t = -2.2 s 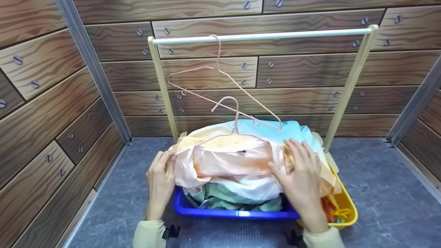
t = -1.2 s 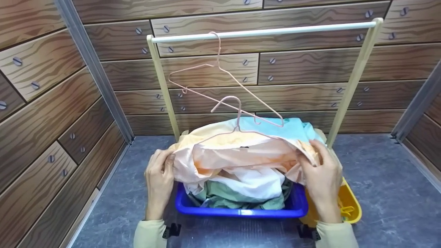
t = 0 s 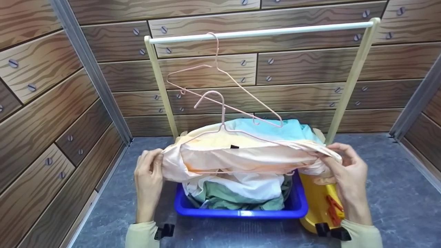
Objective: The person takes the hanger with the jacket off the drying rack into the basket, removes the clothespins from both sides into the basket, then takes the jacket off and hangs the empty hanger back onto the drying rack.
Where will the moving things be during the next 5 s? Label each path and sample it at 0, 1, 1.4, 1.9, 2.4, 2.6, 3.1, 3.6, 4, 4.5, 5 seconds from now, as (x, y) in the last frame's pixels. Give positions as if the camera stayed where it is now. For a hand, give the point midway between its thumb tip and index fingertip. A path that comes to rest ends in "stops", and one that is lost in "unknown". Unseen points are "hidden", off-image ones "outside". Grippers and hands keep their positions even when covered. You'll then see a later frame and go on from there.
pink wire hanger: (233, 149) (232, 143) (234, 144) (236, 147) (237, 146) (238, 144) (245, 161) (249, 157) (250, 160) (260, 159) (272, 151)
left hand: (171, 156) (171, 156) (174, 156) (177, 157) (178, 156) (179, 156) (192, 155) (205, 159) (202, 162) (196, 158) (187, 154)
right hand: (326, 153) (316, 153) (291, 161) (271, 177) (304, 162) (331, 152) (319, 177) (325, 174) (329, 175) (338, 172) (353, 172)

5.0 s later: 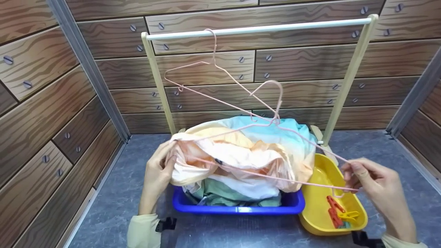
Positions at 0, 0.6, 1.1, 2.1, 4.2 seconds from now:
pink wire hanger: (270, 148) (278, 135) (277, 136) (272, 141) (345, 74)
left hand: (185, 152) (204, 159) (224, 178) (186, 135) (172, 106)
right hand: (350, 169) (352, 163) (349, 163) (345, 166) (428, 109)

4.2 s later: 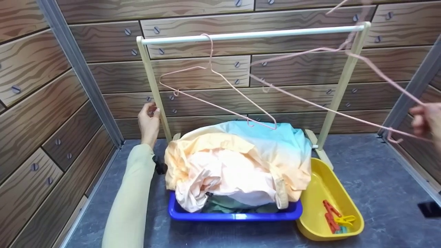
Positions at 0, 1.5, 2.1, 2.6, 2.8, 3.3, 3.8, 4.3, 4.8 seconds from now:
peach and turquoise jacket: (238, 165) (238, 165) (238, 165) (238, 165) (237, 165) (239, 165) (237, 164) (231, 159) (226, 162)
pink wire hanger: (339, 79) (278, 83) (278, 86) (275, 90) (281, 87) stops
left hand: (167, 111) (168, 113) (169, 118) (192, 144) (199, 144) (206, 147) (203, 148) (194, 134) (197, 139)
right hand: (420, 114) (336, 104) (336, 109) (330, 149) (316, 159) (293, 154) (282, 153) (284, 140) (278, 134)

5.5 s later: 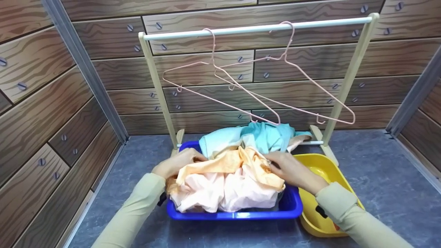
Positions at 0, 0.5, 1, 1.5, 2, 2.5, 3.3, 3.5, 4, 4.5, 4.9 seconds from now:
left hand: (216, 168) (206, 165) (212, 200) (210, 199) (210, 193) (209, 191) (199, 170) (200, 156) (213, 139) (223, 143) (223, 143)
right hand: (269, 166) (269, 166) (268, 179) (267, 184) (272, 175) (346, 182) (340, 169) (330, 153) (297, 135) (287, 137) (287, 145)

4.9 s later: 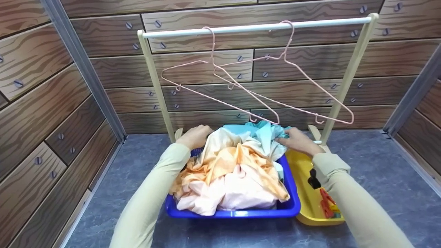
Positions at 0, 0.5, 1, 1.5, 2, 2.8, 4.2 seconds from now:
left hand: (222, 142) (215, 132) (209, 133) (212, 157) (220, 149) (198, 156) (202, 143)
right hand: (286, 144) (282, 131) (274, 134) (274, 160) (267, 144) (280, 161) (277, 141)

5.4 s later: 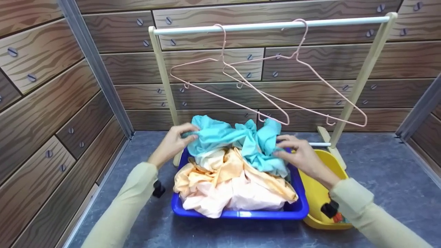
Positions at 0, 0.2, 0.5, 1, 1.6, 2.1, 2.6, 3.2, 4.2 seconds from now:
peach and turquoise jacket: (238, 165) (238, 167) (237, 170) (237, 172) (238, 172) (237, 172) (238, 172) (237, 177) (237, 178)
left hand: (207, 138) (209, 147) (209, 152) (210, 152) (225, 142) (228, 144) (230, 144) (225, 159) (215, 161)
right hand: (278, 154) (279, 164) (280, 165) (277, 152) (268, 144) (263, 142) (268, 149) (276, 152) (278, 155)

